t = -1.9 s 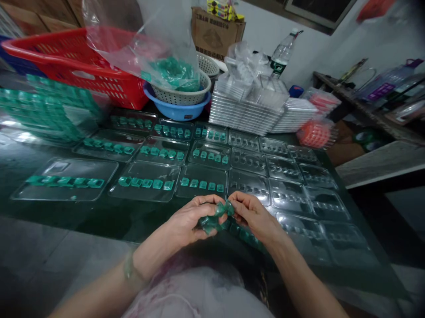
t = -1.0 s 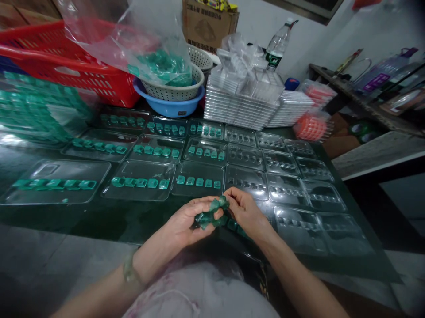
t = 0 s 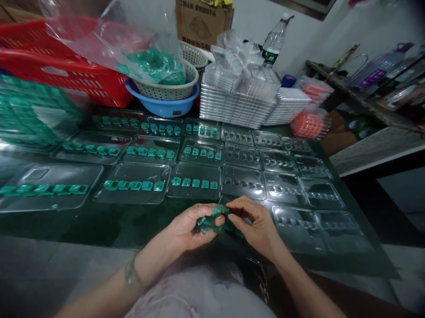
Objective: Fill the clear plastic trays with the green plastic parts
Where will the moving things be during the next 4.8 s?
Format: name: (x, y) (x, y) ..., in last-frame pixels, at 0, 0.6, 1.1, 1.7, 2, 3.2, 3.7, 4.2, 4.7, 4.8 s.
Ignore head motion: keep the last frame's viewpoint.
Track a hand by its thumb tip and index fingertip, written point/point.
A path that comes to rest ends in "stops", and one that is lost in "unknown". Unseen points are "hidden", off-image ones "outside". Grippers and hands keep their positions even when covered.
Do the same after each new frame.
handful of green plastic parts: (210, 223) (197, 209) (198, 208) (200, 208) (210, 215) (199, 209) (198, 211) (207, 214) (206, 207) (206, 206)
green plastic part: (224, 210) (228, 180) stops
green plastic part: hidden hidden hidden hidden (218, 200) (237, 182) stops
left hand: (216, 210)/(220, 207) (201, 199)/(208, 195) (202, 198)/(208, 196) (207, 197)/(207, 193) (217, 201)/(215, 199) (207, 197)/(214, 194) (206, 199)/(214, 196) (215, 200)/(222, 197) (211, 196)/(219, 189) (210, 196)/(219, 188)
right hand: (234, 215)/(227, 208) (229, 181)/(227, 178) (226, 183)/(229, 182) (227, 185)/(225, 173) (224, 207)/(218, 200) (237, 184)/(235, 182) (235, 181)/(233, 171) (229, 183)/(227, 181) (230, 185)/(224, 178) (230, 186)/(223, 173)

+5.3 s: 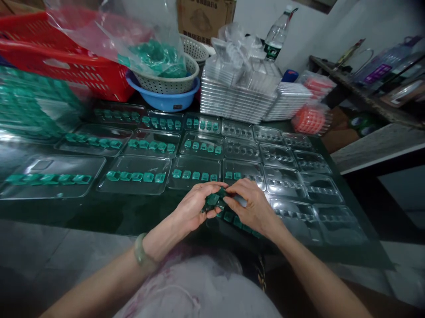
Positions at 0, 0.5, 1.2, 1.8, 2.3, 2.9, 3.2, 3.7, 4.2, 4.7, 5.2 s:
handful of green plastic parts: (213, 201) (217, 209) (215, 215) hidden hidden (216, 212) (217, 215) (212, 207) (213, 205) (215, 206) (223, 212)
green plastic part: (222, 193) (229, 194) (224, 196) (227, 198) (229, 200) (228, 198) (230, 199) (246, 175) stops
green plastic part: hidden hidden hidden hidden hidden hidden hidden hidden hidden (226, 193) (231, 202)
left hand: (220, 189)/(225, 185) (227, 191)/(227, 198) (225, 197)/(226, 211) (225, 196)/(226, 206) (226, 199)/(228, 207) (226, 197)/(226, 205) (231, 200)/(230, 205) (223, 196)/(229, 195) (221, 186)/(229, 192) (221, 187)/(221, 190) (233, 190)/(232, 198)
right hand: (227, 198)/(225, 196) (234, 195)/(227, 189) (228, 194)/(221, 201) (235, 197)/(221, 192) (231, 199)/(222, 194) (231, 205)/(226, 193) (236, 206)/(230, 195) (251, 177)/(247, 172) (244, 178)/(243, 175) (231, 202)/(226, 188) (234, 208)/(232, 202)

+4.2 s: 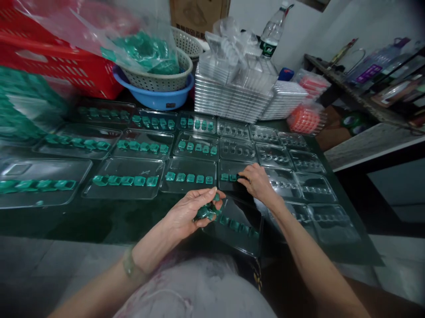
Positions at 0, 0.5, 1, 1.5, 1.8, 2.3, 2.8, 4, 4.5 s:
handful of green plastic parts: (208, 210) (211, 212) (218, 217) (212, 211) (211, 211) (210, 211) (210, 212) (228, 209) (223, 204)
green plastic part: hidden (222, 197) (227, 207) (256, 180) (253, 177) (249, 176) (248, 176) hidden (256, 178)
left hand: (216, 190)/(225, 196) (216, 192)/(217, 194) (229, 194)/(228, 202) (220, 190)/(225, 205) (219, 191)/(224, 204) (220, 190)/(224, 203) (221, 193)/(227, 198) (240, 196)/(236, 193) (234, 188)/(237, 188)
right hand: (240, 179)/(239, 176) (226, 208)/(221, 192) (230, 214)/(228, 207) (261, 181)/(258, 176) (257, 179)/(253, 175) (254, 178)/(249, 175) (253, 177)/(249, 173) (244, 198)/(237, 194) (260, 183)/(255, 176)

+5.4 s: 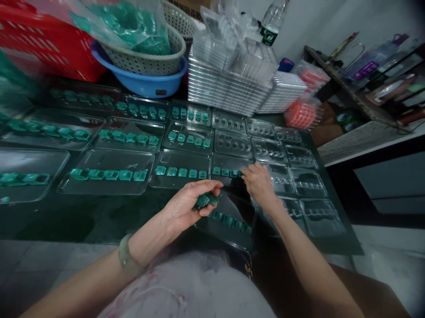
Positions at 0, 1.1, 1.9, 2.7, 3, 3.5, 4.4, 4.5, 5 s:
handful of green plastic parts: (207, 201) (210, 208) (212, 210) (216, 209) (214, 204) (209, 203) (203, 200) (202, 200) (185, 182)
green plastic part: hidden (226, 194) (225, 196) (232, 203) (254, 182) (250, 175) stops
green plastic part: hidden hidden hidden hidden hidden hidden hidden (213, 197) (207, 181)
left hand: (216, 185)/(221, 184) (220, 191)/(225, 189) (224, 194)/(222, 196) (231, 197)/(230, 193) (227, 192)/(230, 187) (220, 189)/(224, 188) (213, 186)/(216, 182) (213, 185)/(216, 182) (205, 178)/(207, 177)
right hand: (244, 176)/(244, 177) (233, 193)/(229, 194) (227, 197)/(227, 197) (238, 210)/(231, 202) (258, 186)/(256, 180) (252, 176)/(248, 173) (220, 199)/(215, 197) (223, 195)/(217, 192) (209, 186)/(208, 178)

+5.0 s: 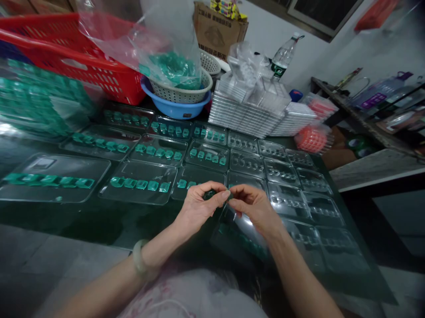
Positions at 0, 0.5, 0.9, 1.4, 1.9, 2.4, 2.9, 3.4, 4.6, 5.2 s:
handful of green plastic parts: (210, 195) (200, 194) (211, 193) (235, 192) (228, 184) (216, 183) (217, 182) (222, 189) (229, 185) (229, 186)
green plastic part: (230, 197) (219, 193) (226, 190) (247, 184) (249, 163) (235, 161) stops
left hand: (229, 193)/(229, 193) (218, 189)/(217, 195) (227, 185)/(224, 189) (246, 179)/(244, 180) (238, 172)/(238, 175) (222, 170)/(227, 175) (221, 168)/(225, 170) (230, 176)/(232, 176) (245, 186)/(242, 191) (246, 188)/(243, 193)
right hand: (230, 202)/(228, 194) (220, 199)/(222, 195) (229, 190)/(229, 188) (248, 189)/(247, 182) (250, 167)/(248, 163) (235, 160)/(234, 160) (236, 177)/(230, 169) (235, 188)/(230, 184) (241, 197)/(245, 194) (249, 199)/(251, 190)

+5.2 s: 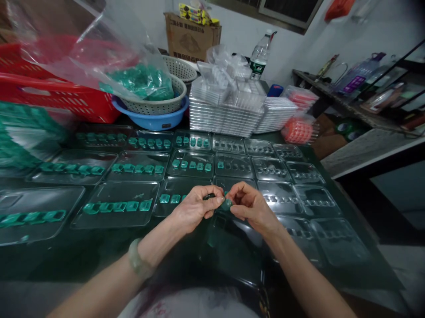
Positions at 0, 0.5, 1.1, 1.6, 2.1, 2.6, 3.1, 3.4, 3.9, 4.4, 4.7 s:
handful of green plastic parts: (209, 197) (209, 196) (201, 199) (199, 198) (202, 195) (207, 198) (209, 204) (212, 199) (207, 194) (207, 188) (209, 192)
green plastic part: (227, 203) (222, 200) (234, 163) (228, 166) stops
green plastic part: hidden hidden hidden hidden hidden (215, 196) (223, 193) (224, 189) (234, 165) stops
left hand: (225, 197)/(224, 203) (223, 191)/(220, 196) (210, 185)/(212, 186) (202, 181)/(209, 184) (203, 182)/(207, 181) (211, 185)/(214, 183) (223, 192)/(223, 193) (223, 185)/(224, 186) (215, 181)/(219, 179) (212, 178)/(216, 175) (216, 181)/(221, 179)
right hand: (230, 208)/(233, 197) (229, 205)/(226, 196) (235, 166)/(234, 164) (229, 166)/(227, 165) (214, 205)/(210, 196) (222, 201)/(221, 200) (227, 194)/(226, 191) (228, 195)/(224, 189) (237, 164)/(236, 163) (235, 168)/(233, 160) (223, 190)/(218, 183)

